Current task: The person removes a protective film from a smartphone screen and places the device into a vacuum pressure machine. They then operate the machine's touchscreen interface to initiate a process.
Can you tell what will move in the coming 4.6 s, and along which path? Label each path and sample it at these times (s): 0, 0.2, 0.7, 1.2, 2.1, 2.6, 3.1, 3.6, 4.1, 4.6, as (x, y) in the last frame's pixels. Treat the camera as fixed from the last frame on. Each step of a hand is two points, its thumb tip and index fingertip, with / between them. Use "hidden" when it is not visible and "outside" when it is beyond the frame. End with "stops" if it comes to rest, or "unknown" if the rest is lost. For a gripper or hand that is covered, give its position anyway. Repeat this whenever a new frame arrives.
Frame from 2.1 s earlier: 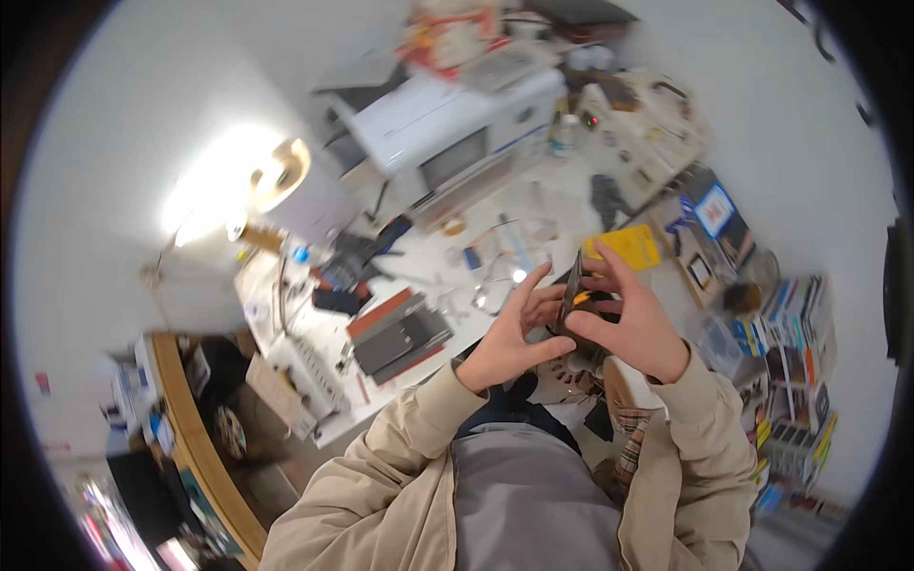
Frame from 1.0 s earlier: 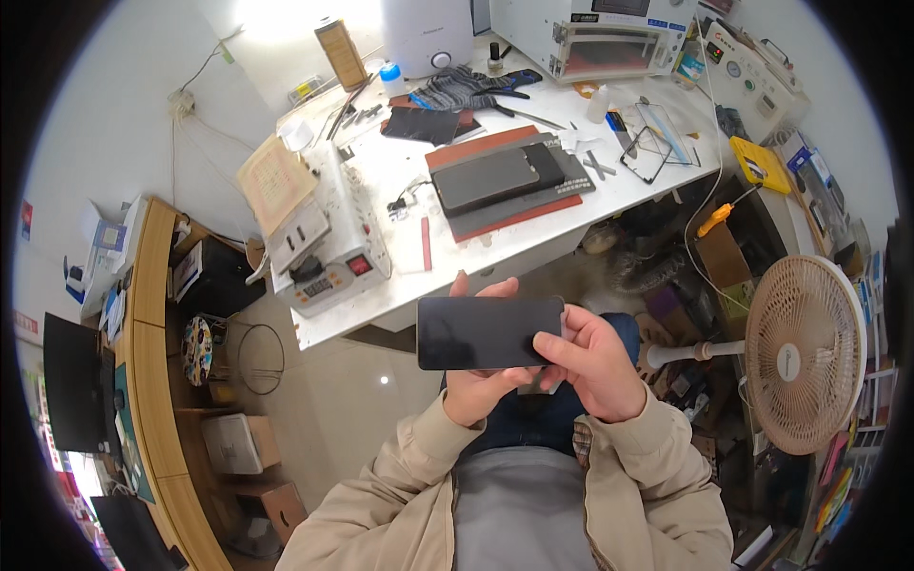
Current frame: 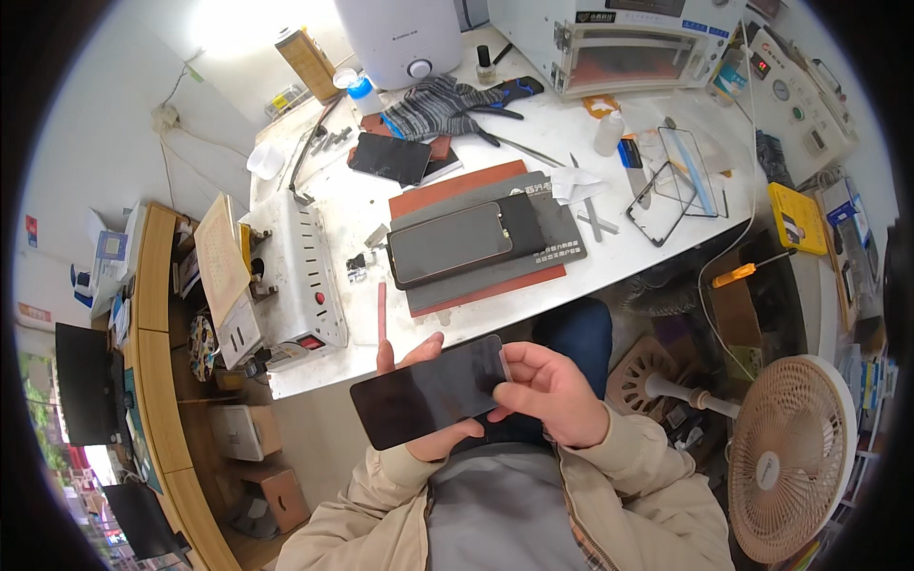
black smartphone screen panel: (430, 391) (446, 389) (457, 402) (420, 375) (451, 328) (442, 330) (390, 353) (388, 363) (381, 372) (384, 375)
black alignment mold with cover glass: (464, 240) (464, 240) (464, 240) (468, 238) (494, 242) (539, 243) (484, 253) (481, 253) (451, 247) (447, 239)
left hand: (486, 436)/(376, 341) (487, 408)/(388, 344) (422, 419)/(503, 384) (387, 397)/(447, 330) (423, 358)/(469, 280) (402, 355)/(472, 279) (349, 372)/(414, 297) (328, 378)/(415, 302) (323, 392)/(405, 307) (326, 399)/(409, 313)
right hand: (498, 390)/(482, 357) (504, 381)/(493, 356) (471, 365)/(457, 350) (536, 260)/(503, 177) (551, 301)/(563, 215) (556, 304)/(596, 245) (486, 345)/(548, 266) (502, 239)/(428, 243) (512, 236)/(412, 204) (493, 259)/(423, 194)

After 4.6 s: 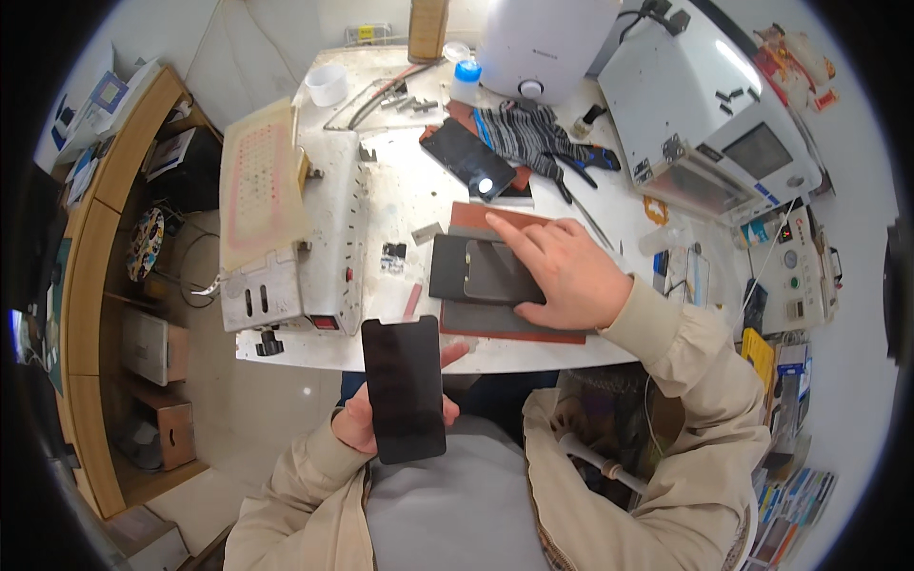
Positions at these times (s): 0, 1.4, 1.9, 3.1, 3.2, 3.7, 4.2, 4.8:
black smartphone screen panel: (404, 388) (526, 440) (569, 431) (565, 415) (563, 414) (552, 412) (547, 411) (573, 405)
left hand: (348, 405)/(431, 326) (504, 468)/(516, 452) (503, 455)/(518, 450) (489, 457)/(500, 455) (493, 460)/(505, 456) (510, 470)/(526, 458) (505, 469)/(518, 456) (507, 460)/(519, 433)
right hand: (530, 306)/(501, 220) (561, 466)/(536, 406) (604, 445)/(556, 397) (610, 419)/(547, 387) (608, 417)/(547, 387) (589, 418)/(538, 386) (586, 418)/(532, 383) (557, 430)/(592, 373)

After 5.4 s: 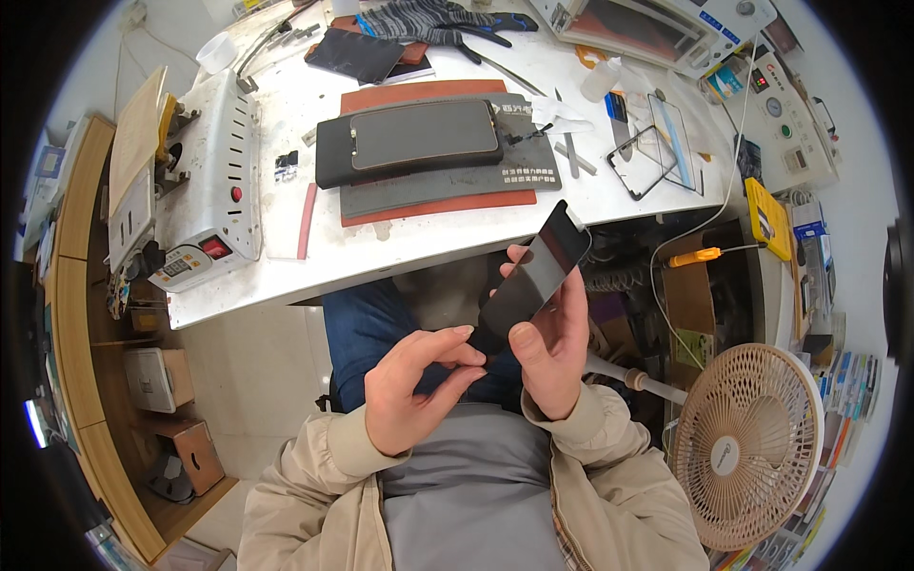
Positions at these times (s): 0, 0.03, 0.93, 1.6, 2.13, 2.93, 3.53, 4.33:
black smartphone screen panel: (531, 281) (531, 281) (526, 285) (527, 318) (524, 320) (479, 326) (471, 331) (470, 337)
left hand: (475, 371)/(465, 327) (475, 371)/(465, 327) (452, 364)/(455, 330) (419, 351)/(439, 340) (401, 328)/(417, 308) (410, 328)/(417, 296) (410, 338)/(411, 308) (411, 346)/(414, 309)
right hand: (508, 331)/(547, 241) (508, 332)/(546, 241) (534, 327)/(529, 243) (600, 317)/(488, 296) (595, 316)/(482, 305) (485, 363)/(470, 314) (494, 365)/(465, 325) (489, 373)/(463, 329)

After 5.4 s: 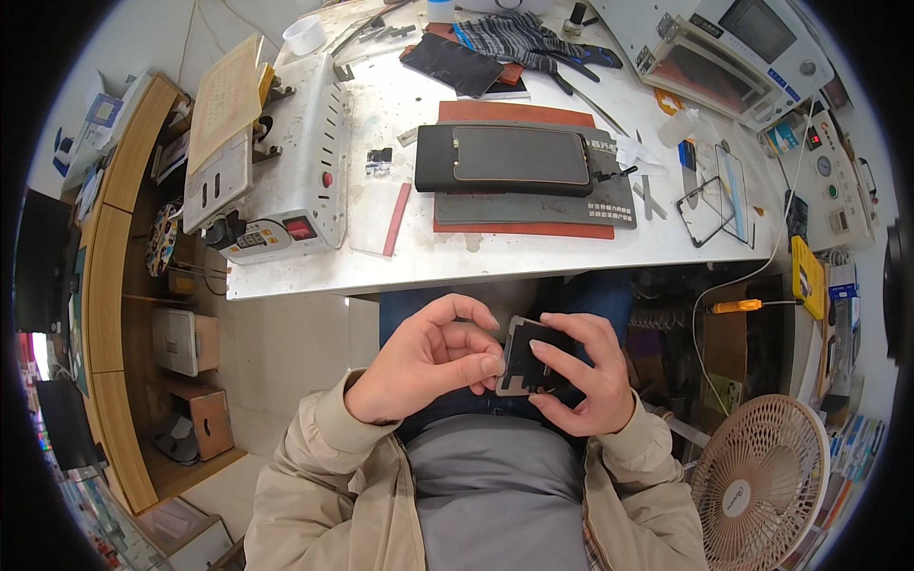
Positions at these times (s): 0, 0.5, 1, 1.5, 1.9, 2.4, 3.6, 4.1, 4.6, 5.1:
black smartphone screen panel: (537, 358) (537, 360) (540, 357) (538, 357) (536, 357) (528, 358) (542, 372) (547, 361) (579, 344) (605, 337)
clear protective film: hidden hidden hidden hidden hidden (503, 354) (529, 342) (536, 339) (556, 344) (570, 346)
left hand: (492, 362)/(491, 328) (494, 365)/(485, 337) (493, 365)/(482, 340) (482, 361)/(477, 339) (483, 357)/(474, 335) (487, 352)/(474, 331) (502, 341)/(471, 321) (510, 346)/(477, 328) (523, 356)/(488, 333) (532, 361)/(498, 334)

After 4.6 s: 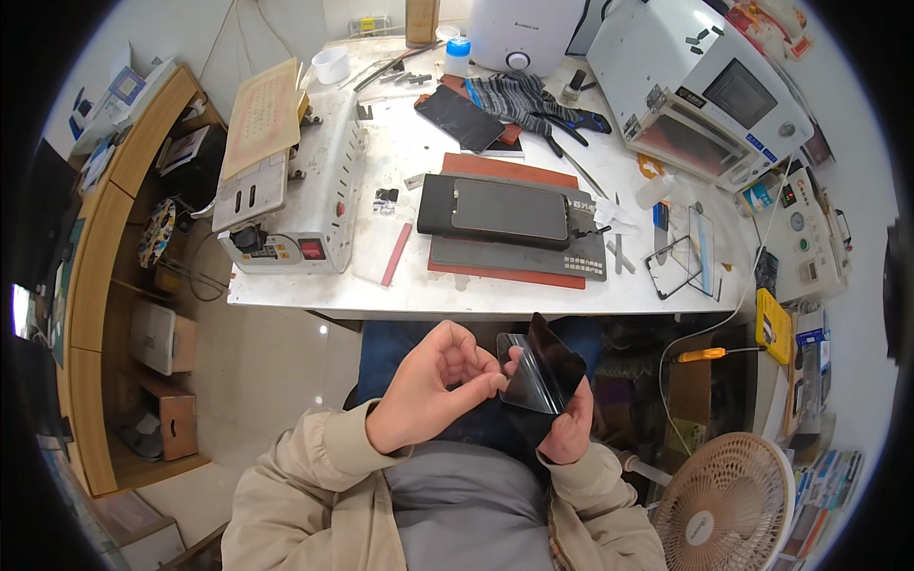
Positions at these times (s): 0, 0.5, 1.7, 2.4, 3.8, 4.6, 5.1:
black smartphone screen panel: (547, 375) (571, 371) (677, 377) (687, 386) (737, 396) (737, 367) (728, 357)
clear protective film: (527, 374) (539, 376) (579, 403) (587, 411) (700, 270) hidden hidden
left hand: (497, 382)/(468, 360) (505, 388)/(477, 363) (525, 413)/(504, 387) (536, 418)/(522, 394) (685, 263)/(684, 260) (667, 218)/(667, 218) (534, 391)/(514, 393)
right hand: (561, 422)/(543, 341) (588, 413)/(571, 330) (684, 416)/(676, 346) (701, 413)/(696, 357) (751, 427)/(746, 373) (758, 396)/(741, 337) (756, 386)/(731, 324)

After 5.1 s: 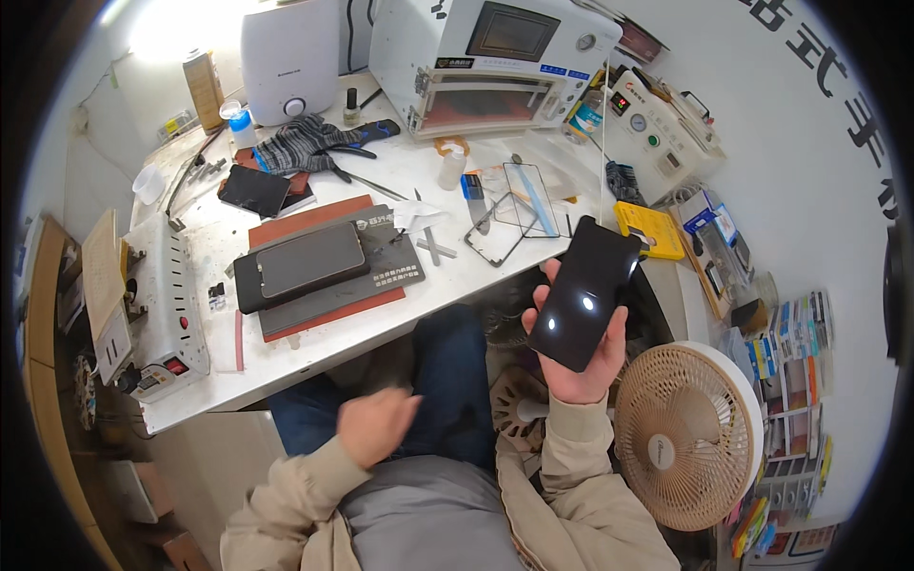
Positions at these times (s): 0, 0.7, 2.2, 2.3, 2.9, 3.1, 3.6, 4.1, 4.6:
black smartphone screen panel: (584, 294) (498, 232) (455, 174) (455, 173) (434, 168) (441, 170) (471, 203) (475, 217) (479, 217)
left hand: (417, 403)/(402, 412) (288, 474)/(292, 480) (288, 339)/(247, 244) (288, 339)/(246, 244) (288, 326)/(248, 234) (288, 324)/(251, 230) (281, 334)/(226, 244) (253, 280)/(251, 262) (251, 269)/(256, 266)
right hand: (630, 308)/(575, 261) (556, 235)/(486, 204) (502, 165)/(435, 158) (502, 164)/(434, 158) (428, 181)/(435, 149) (442, 187)/(441, 153) (495, 208)/(454, 190) (507, 222)/(460, 200) (512, 218)/(465, 198)

